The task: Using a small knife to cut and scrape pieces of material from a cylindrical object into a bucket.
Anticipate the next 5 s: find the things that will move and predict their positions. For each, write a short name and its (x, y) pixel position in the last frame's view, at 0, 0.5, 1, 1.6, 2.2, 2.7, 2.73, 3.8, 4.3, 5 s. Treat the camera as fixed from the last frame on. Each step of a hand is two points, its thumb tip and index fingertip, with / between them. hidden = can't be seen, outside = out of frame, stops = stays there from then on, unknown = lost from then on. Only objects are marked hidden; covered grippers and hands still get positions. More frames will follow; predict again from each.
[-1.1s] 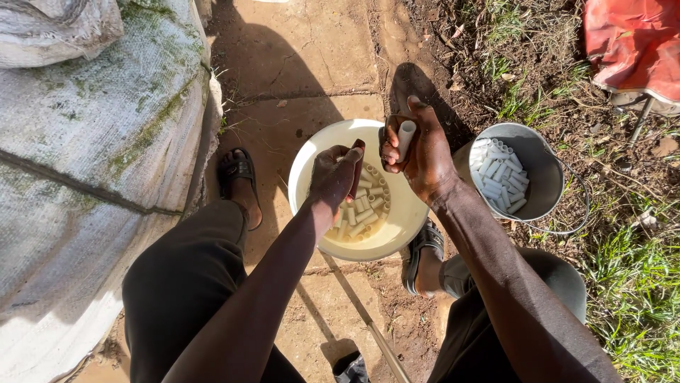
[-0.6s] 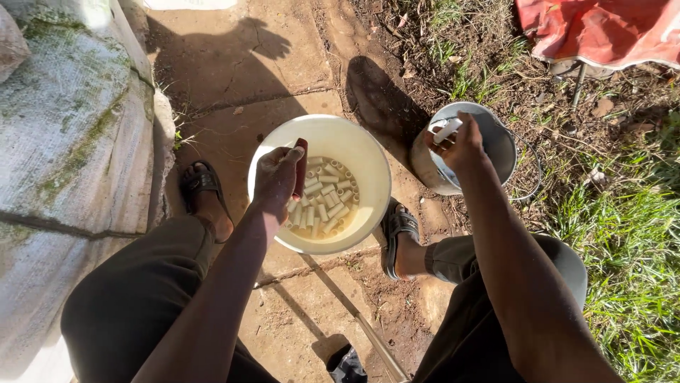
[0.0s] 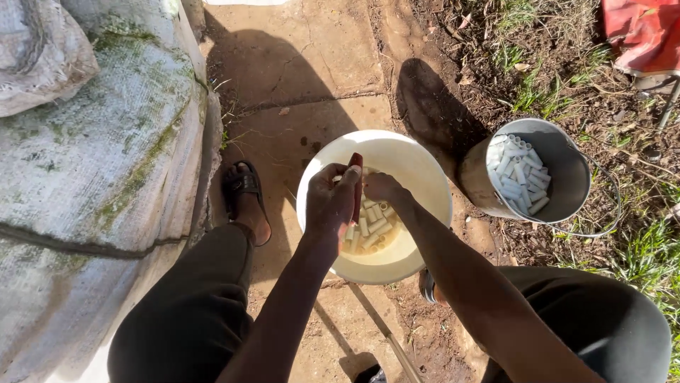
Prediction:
dark red sandpaper piece: (356, 185) (357, 172) (345, 175) (367, 160) (370, 161) (367, 161) (367, 159) (373, 160) (371, 164) (373, 156)
short white plastic tube: hidden hidden (381, 192) (392, 171) (390, 171) (391, 164) (384, 176) (405, 152) (399, 152) (395, 144)
left hand: (358, 172)/(363, 177) (355, 157)/(362, 163) (344, 164)/(351, 166) (360, 138)/(376, 153) (362, 142)/(374, 146) (358, 141)/(371, 145) (357, 140)/(371, 144) (365, 141)/(376, 153) (361, 143)/(374, 155) (360, 140)/(377, 144)
right hand: (366, 186)/(368, 192) (353, 198)/(356, 203) (382, 199)/(378, 186) (367, 176)/(367, 151) (371, 177)/(370, 157) (376, 166)/(378, 153) (373, 172)/(375, 160) (387, 156)/(388, 141) (390, 156)/(388, 146) (397, 138)/(393, 142)

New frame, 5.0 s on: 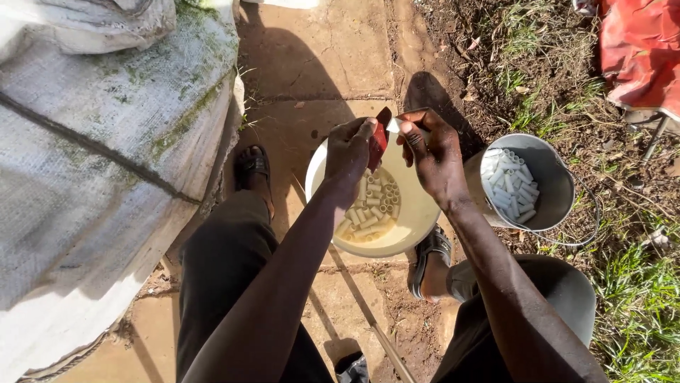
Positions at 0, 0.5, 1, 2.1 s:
short white plastic tube: (399, 128) (388, 139) (385, 146) (406, 130)
right hand: (402, 122)/(398, 127) (374, 142)/(379, 133) (382, 131)/(388, 126) (394, 130)/(399, 121)

